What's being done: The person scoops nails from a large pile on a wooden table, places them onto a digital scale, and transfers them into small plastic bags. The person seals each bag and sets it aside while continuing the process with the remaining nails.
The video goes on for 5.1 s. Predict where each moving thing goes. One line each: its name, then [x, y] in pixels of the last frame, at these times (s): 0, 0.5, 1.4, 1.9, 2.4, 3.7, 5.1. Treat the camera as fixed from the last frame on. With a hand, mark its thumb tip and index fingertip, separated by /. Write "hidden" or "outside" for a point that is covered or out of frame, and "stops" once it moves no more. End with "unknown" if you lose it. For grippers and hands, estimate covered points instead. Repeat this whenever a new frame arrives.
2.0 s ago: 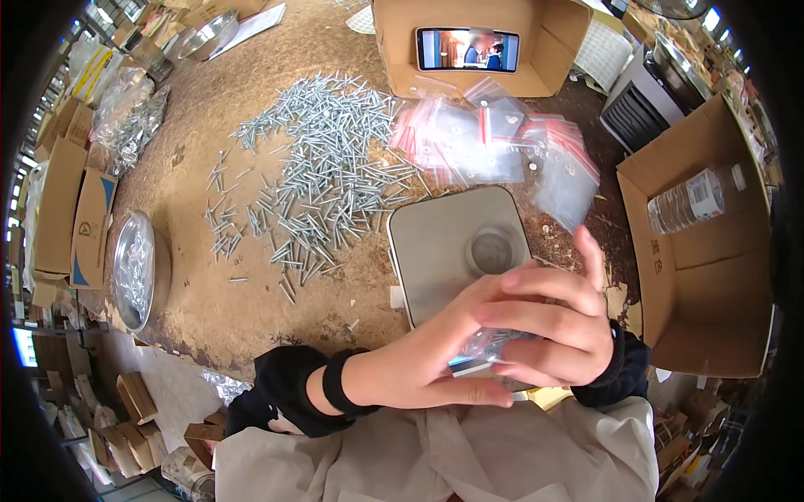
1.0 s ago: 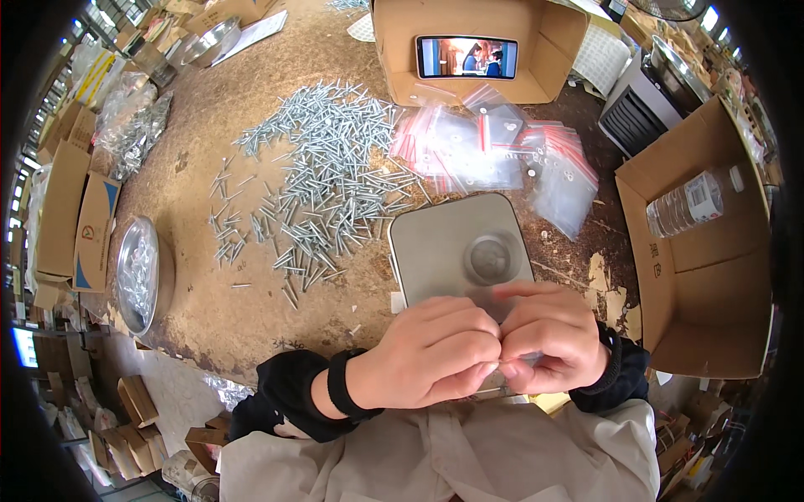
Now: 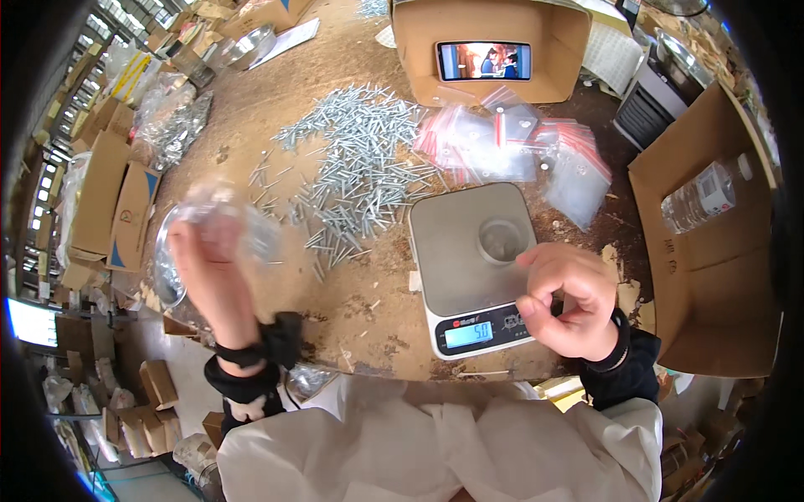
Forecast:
small clear plastic cup: [501, 241] [501, 241] [501, 241] [501, 241] [485, 270] [478, 273] [478, 273]
handful of silver nails: hidden hidden hidden [378, 192] [473, 245] [478, 272] [478, 272]
left hand: [182, 225]/[192, 207] [208, 224]/[203, 219] [388, 208]/[380, 190] [377, 201]/[367, 190] [470, 260]/[474, 232] [493, 274]/[485, 247] [401, 210]/[391, 213]
right hand: [517, 300]/[540, 305] [512, 283]/[529, 287] [520, 255]/[527, 252] [523, 252]/[529, 232] [487, 291]/[476, 214] [580, 196]/[583, 175] [522, 328]/[503, 311]

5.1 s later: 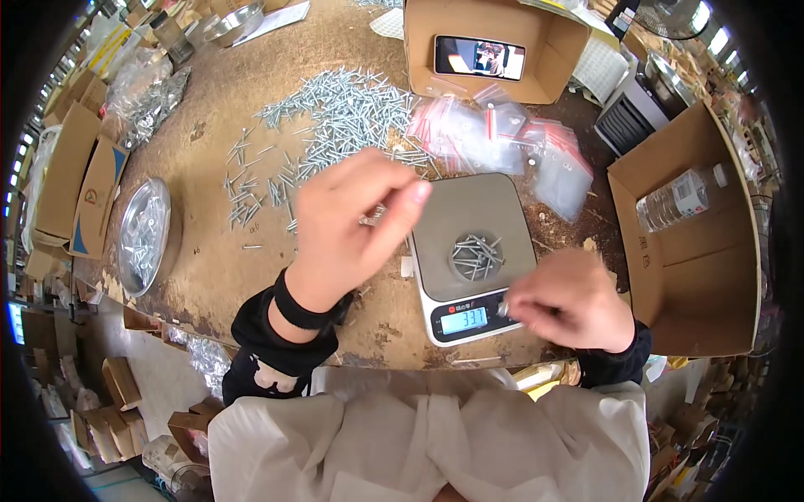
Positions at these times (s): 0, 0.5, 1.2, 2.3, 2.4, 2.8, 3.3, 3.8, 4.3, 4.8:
small clear plastic cup: [476, 259] [476, 259] [476, 259] [476, 259] [476, 259] [476, 259] [476, 259] [526, 309] [523, 292] [528, 306]
small clear zip bag: hidden [555, 181] [516, 291] [490, 350] [480, 359] [467, 359] [405, 226] [488, 312] [489, 304] [493, 311]
handful of silver nails: [475, 257] [475, 257] [475, 257] [475, 257] [475, 257] [475, 257] [475, 257] [522, 297] [512, 285] [498, 304]
left hand: [418, 184]/[406, 188] [354, 193]/[353, 199] [478, 324]/[493, 287] [491, 330]/[489, 329] [489, 335]/[488, 333] [475, 412]/[535, 330] [450, 247]/[437, 214] [514, 342]/[524, 291] [521, 333]/[530, 273] [522, 336]/[520, 300]
right hand: [523, 309]/[508, 291] [571, 184]/[579, 176] [554, 308]/[555, 302] [507, 338]/[503, 331] [504, 371]/[505, 377] [493, 363]/[505, 364] [490, 299]/[490, 180] [514, 336]/[524, 211] [514, 325]/[550, 195] [507, 337]/[514, 236]

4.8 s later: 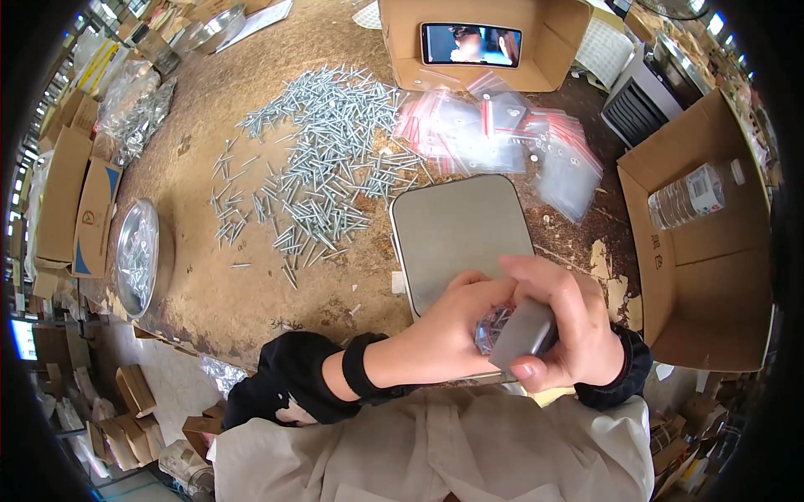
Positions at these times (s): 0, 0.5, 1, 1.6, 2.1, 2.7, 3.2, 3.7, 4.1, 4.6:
small clear plastic cup: [524, 336] [530, 229] [489, 244] stops
small clear zip bag: [490, 331] [466, 303] [487, 311] [519, 322] [512, 370] [179, 224] hidden hidden hidden hidden
handful of silver nails: [494, 329] [466, 304] hidden hidden hidden [211, 226] hidden hidden hidden hidden
handful of silver nails: hidden hidden hidden hidden hidden hidden hidden hidden [319, 206] [384, 215]
left hand: [521, 358]/[519, 320] [496, 326]/[499, 301] [496, 362]/[564, 319] [484, 342]/[482, 317] [493, 368]/[494, 364] [131, 236]/[148, 225] [181, 232]/[164, 215] [346, 250]/[338, 193] [333, 211]/[308, 206] [395, 201]/[371, 203]
right hand: [499, 371]/[510, 259] [535, 257]/[551, 185] [502, 345]/[503, 305] [545, 338]/[557, 317] [504, 367]/[511, 355] [546, 338]/[563, 324] [528, 294]/[544, 295] [516, 285]/[526, 284] [515, 284]/[526, 282] [488, 272]/[499, 199]

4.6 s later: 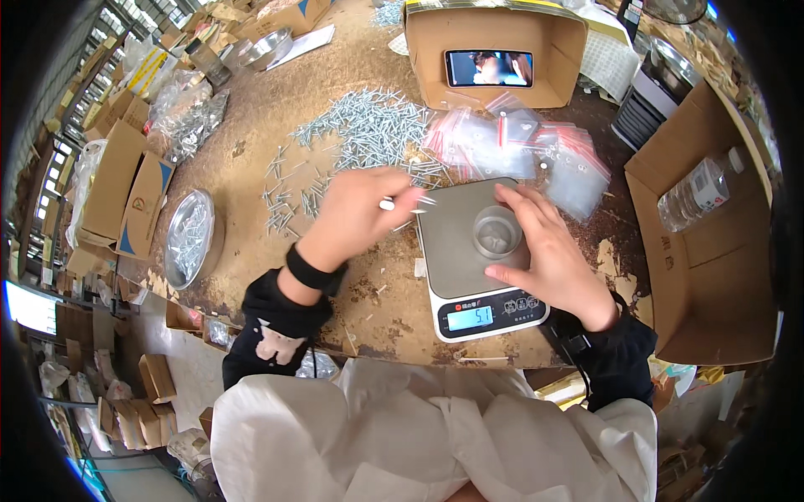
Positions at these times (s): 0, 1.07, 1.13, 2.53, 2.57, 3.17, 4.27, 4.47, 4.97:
small clear plastic cup: [496, 233] [481, 239] stops
small clear zip bag: hidden hidden hidden hidden hidden [569, 181] [487, 279] [495, 302] [482, 322]
handful of silver nails: [408, 203] [476, 239] stops
left hand: [418, 194]/[399, 196] [421, 167]/[429, 173] [394, 158]/[410, 170] [377, 200]/[371, 198] [376, 201]/[370, 199] [441, 201]/[432, 183] [485, 313]/[470, 300] [491, 346]/[477, 323] [477, 290]/[479, 300]
right hand: [498, 261]/[505, 196] [478, 267]/[488, 214] [478, 264]/[490, 213] [535, 221]/[533, 204] [541, 213]/[537, 193] [579, 191]/[583, 179] [497, 306]/[503, 289] [488, 322]/[483, 315] [494, 328]/[502, 332]

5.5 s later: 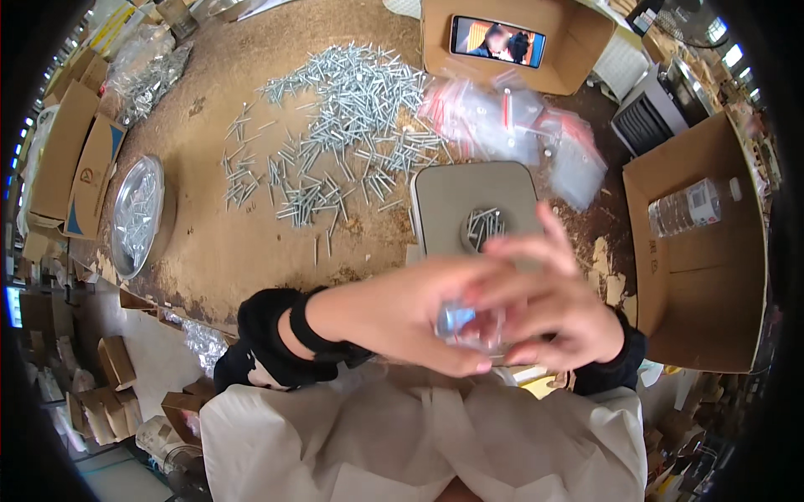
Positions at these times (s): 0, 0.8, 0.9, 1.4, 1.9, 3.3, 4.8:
small clear plastic cup: [486, 230] [520, 293] [530, 308] [555, 283] hidden [495, 226] [495, 226]
small clear zip bag: [469, 326] [484, 297] [492, 307] [497, 299] [480, 273] [508, 305] hidden
handful of silver nails: [485, 228] [501, 290] [509, 296] [495, 300] [478, 276] hidden hidden
left hand: [479, 369]/[513, 311] [506, 316]/[510, 269] [522, 327]/[525, 280] [526, 329]/[523, 299] [518, 305]/[513, 210] [484, 298]/[486, 295] [330, 187]/[307, 184]
right hand: [502, 362]/[498, 330] [516, 317]/[492, 234] [517, 330]/[490, 248] [561, 296]/[522, 214] [502, 299]/[502, 241] [532, 311]/[542, 306] [517, 268]/[530, 267]

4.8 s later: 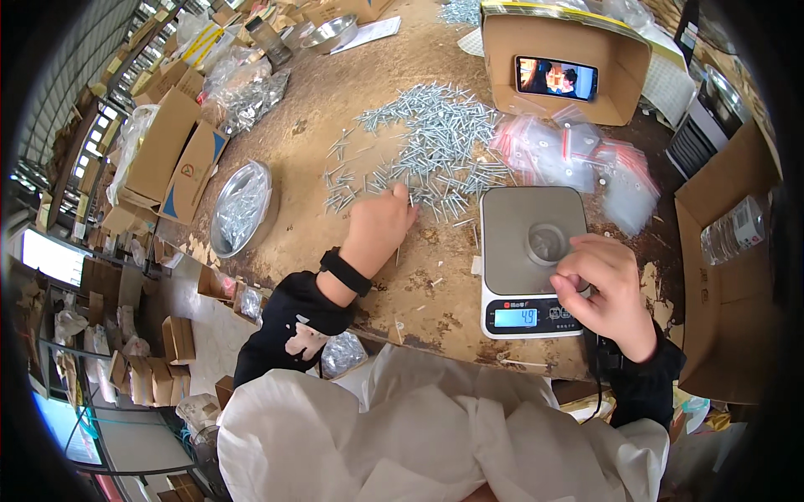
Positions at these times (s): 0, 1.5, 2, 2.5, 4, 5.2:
small clear plastic cup: [546, 243] [537, 254] [525, 256] stops
small clear zip bag: hidden hidden [623, 200] [623, 200] [617, 204] [575, 258]
handful of silver nails: [404, 201] [535, 252] [523, 255] stops
left hand: [415, 206]/[395, 202] [536, 267]/[527, 240] [484, 179]/[477, 181] [503, 206]/[503, 199] [455, 220]/[450, 213] [515, 294]/[536, 224]
right hand: [558, 277]/[568, 276] [533, 284]/[541, 233] [630, 197]/[632, 177] [637, 206]/[642, 201] [632, 208]/[637, 203] [608, 266]/[614, 259]

